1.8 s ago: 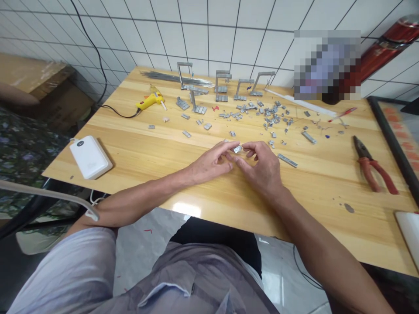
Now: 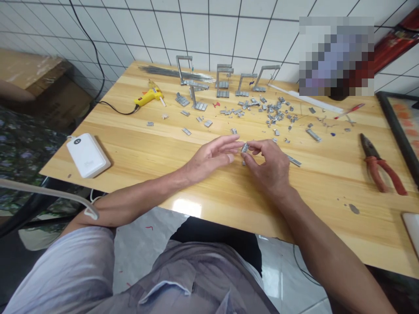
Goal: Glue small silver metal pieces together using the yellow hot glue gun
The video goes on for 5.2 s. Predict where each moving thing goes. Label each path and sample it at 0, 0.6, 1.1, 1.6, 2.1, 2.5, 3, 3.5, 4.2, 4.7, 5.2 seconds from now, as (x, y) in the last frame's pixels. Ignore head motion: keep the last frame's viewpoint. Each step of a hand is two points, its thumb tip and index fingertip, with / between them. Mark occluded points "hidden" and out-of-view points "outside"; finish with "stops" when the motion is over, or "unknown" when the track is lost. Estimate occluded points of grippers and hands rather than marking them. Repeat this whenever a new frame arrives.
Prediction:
oblong silver metal piece: (245, 148) (246, 148) (243, 150) (245, 148) (248, 147) (244, 151) (238, 155) (234, 159) (228, 167) (231, 167) (230, 170)
tiny silver metal piece: (244, 163) (244, 163) (244, 163) (244, 163) (244, 163) (244, 163) (244, 163) (244, 163) (244, 163) (244, 163) (237, 172)
left hand: (236, 160)/(243, 139) (233, 158)/(240, 137) (235, 156)/(241, 146) (234, 148)/(243, 139) (226, 145)/(234, 135) (234, 149)/(234, 146) (239, 154)/(232, 159) (235, 158)/(227, 161) (228, 165)/(228, 158) (226, 167)/(229, 166) (228, 170)/(229, 172)
right hand: (246, 152)/(245, 147) (246, 152)/(247, 146) (242, 155)/(243, 148) (244, 153)/(246, 146) (248, 151)/(249, 146) (242, 155)/(243, 149) (239, 160)/(236, 153) (237, 160)/(235, 155) (238, 162)/(237, 157) (248, 163)/(245, 164) (241, 173)/(238, 172)

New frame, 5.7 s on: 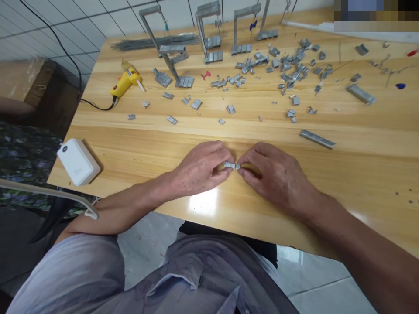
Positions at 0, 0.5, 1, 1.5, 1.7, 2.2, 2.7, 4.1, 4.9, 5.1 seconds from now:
oblong silver metal piece: (229, 165) (230, 165) (230, 166) (230, 165) (230, 165) (229, 165) (231, 165) (252, 165) (246, 154) (246, 155)
left hand: (229, 167)/(229, 168) (230, 165)/(229, 170) (229, 165)/(230, 169) (229, 165)/(229, 170) (231, 165)/(229, 167) (229, 165)/(228, 168) (230, 168)/(230, 165) (245, 171)/(240, 167) (244, 169)/(240, 168) (242, 166)/(238, 169)

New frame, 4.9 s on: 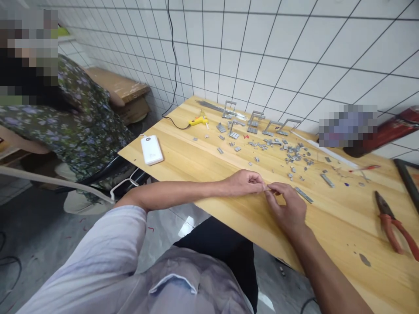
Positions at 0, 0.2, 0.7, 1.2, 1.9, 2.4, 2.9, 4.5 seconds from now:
yellow hot glue gun: (199, 121) (199, 121) (201, 118) (200, 118) (245, 157) (238, 169) stops
oblong silver metal piece: (264, 187) (264, 187) (250, 191) stops
tiny silver metal piece: (267, 189) (267, 189) (275, 184) (270, 186) (280, 167) (277, 173) (272, 173) (271, 174)
left hand: (268, 189)/(263, 191) (267, 187)/(261, 190) (199, 121)/(197, 117) (197, 124)/(196, 115) (251, 162)/(241, 161) (245, 175)/(235, 172) (245, 177)/(237, 174) (246, 176)/(236, 177)
right hand: (267, 190)/(267, 187) (268, 190)/(267, 189) (277, 186)/(276, 185) (273, 187)/(272, 186) (282, 170)/(279, 168) (277, 174)/(275, 172) (274, 174)/(271, 174) (272, 176)/(270, 174)

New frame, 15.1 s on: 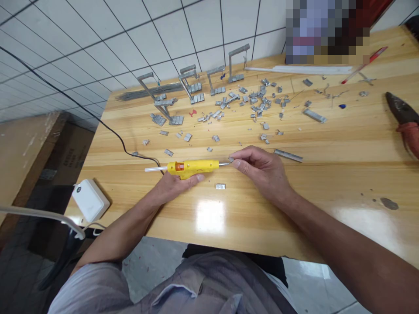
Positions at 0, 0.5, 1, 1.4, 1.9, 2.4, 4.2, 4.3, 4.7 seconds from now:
yellow hot glue gun: (192, 167) (190, 165) (191, 165) (191, 166) (191, 166) (191, 166) (122, 119) (130, 122) (133, 128)
left hand: (205, 177)/(203, 178) (204, 173)/(202, 172) (204, 174)/(201, 176) (204, 175)/(200, 176) (203, 175)/(200, 178) (204, 175)/(202, 176) (130, 127)/(125, 123) (135, 129)/(129, 125) (147, 133)/(143, 127)
right hand: (231, 161)/(231, 160) (232, 161)/(229, 159) (232, 162)/(228, 160) (231, 162)/(228, 161) (232, 162)/(228, 160) (232, 162)/(229, 161) (227, 167)/(228, 163) (226, 168)/(228, 164) (225, 172)/(227, 167)

